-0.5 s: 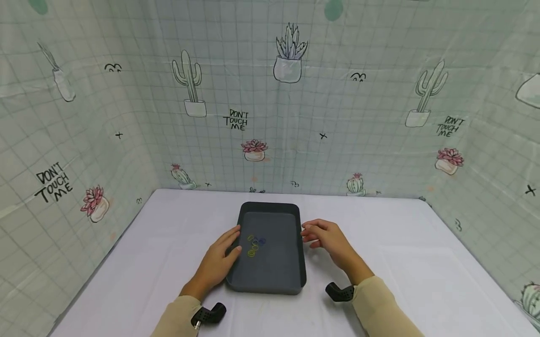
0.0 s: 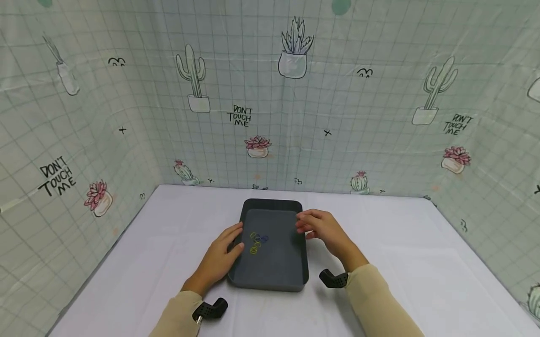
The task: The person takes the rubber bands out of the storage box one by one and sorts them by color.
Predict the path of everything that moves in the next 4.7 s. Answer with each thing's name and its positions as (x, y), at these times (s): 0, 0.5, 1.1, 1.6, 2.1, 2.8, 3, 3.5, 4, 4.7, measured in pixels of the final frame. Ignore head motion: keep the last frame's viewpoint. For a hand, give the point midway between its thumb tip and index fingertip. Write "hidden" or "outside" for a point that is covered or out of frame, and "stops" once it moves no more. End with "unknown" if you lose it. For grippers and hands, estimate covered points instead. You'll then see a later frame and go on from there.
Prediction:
right hand: (299, 217) (290, 216) (275, 219) (269, 221) (267, 227) (264, 233) (265, 233) (268, 234) (268, 230) (266, 227)

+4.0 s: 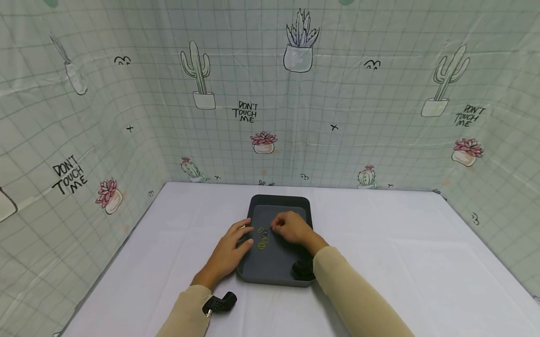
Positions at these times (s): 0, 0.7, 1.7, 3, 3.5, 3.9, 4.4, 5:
blue rubber band: (273, 230) (273, 226) (281, 217) (317, 218) (320, 222) (323, 223) (328, 225) (332, 226)
right hand: (275, 226) (273, 223) (282, 213) (317, 210) (322, 215) (324, 214) (329, 220) (334, 222)

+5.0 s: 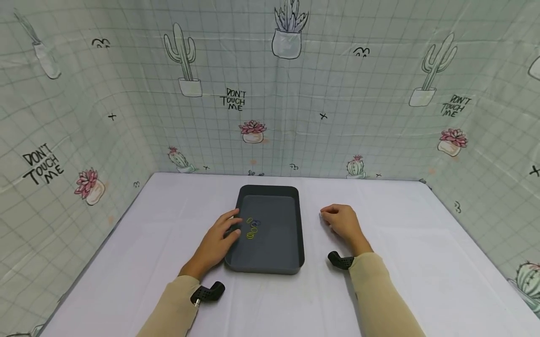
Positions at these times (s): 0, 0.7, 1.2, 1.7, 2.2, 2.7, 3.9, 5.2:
right hand: (323, 213) (318, 212) (320, 212) (321, 210) (323, 207) (323, 207) (322, 208) (289, 199)

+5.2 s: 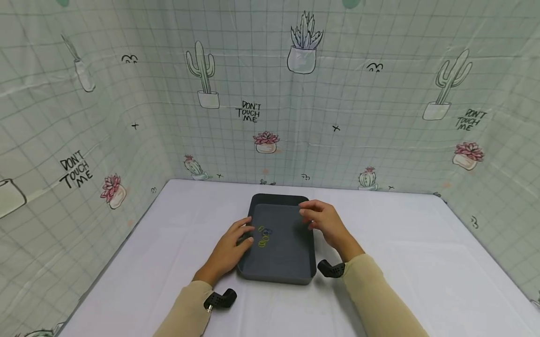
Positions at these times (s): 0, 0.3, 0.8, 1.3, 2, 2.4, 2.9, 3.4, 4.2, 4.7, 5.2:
blue rubber band: (269, 230) (269, 230) (269, 230) (269, 230) (269, 229) (269, 229) (272, 227) (272, 220) (284, 214) (294, 214) (306, 214)
right hand: (301, 207) (292, 209) (276, 220) (272, 226) (272, 226) (272, 228) (275, 224) (274, 218) (286, 212) (296, 211) (307, 212)

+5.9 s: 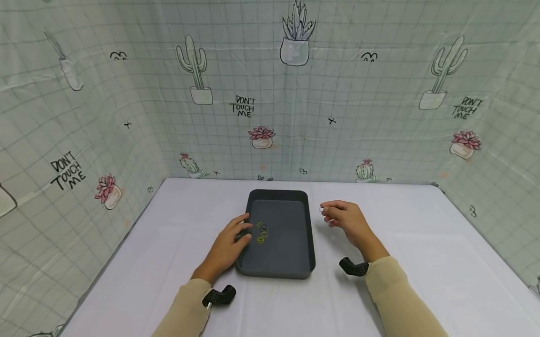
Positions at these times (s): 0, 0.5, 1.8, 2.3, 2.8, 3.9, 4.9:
blue rubber band: (321, 209) (333, 209) (336, 216) (336, 219) stops
right hand: (324, 206) (335, 205) (339, 215) (337, 217) (338, 217) (339, 217) (337, 206)

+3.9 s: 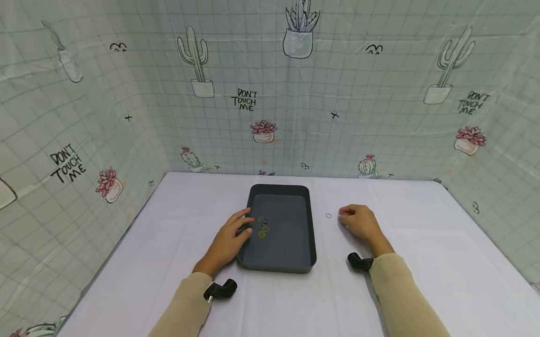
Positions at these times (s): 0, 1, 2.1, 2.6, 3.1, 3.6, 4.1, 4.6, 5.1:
right hand: (341, 213) (339, 201) (315, 200) (291, 201) (277, 204) (267, 213) (266, 216) stops

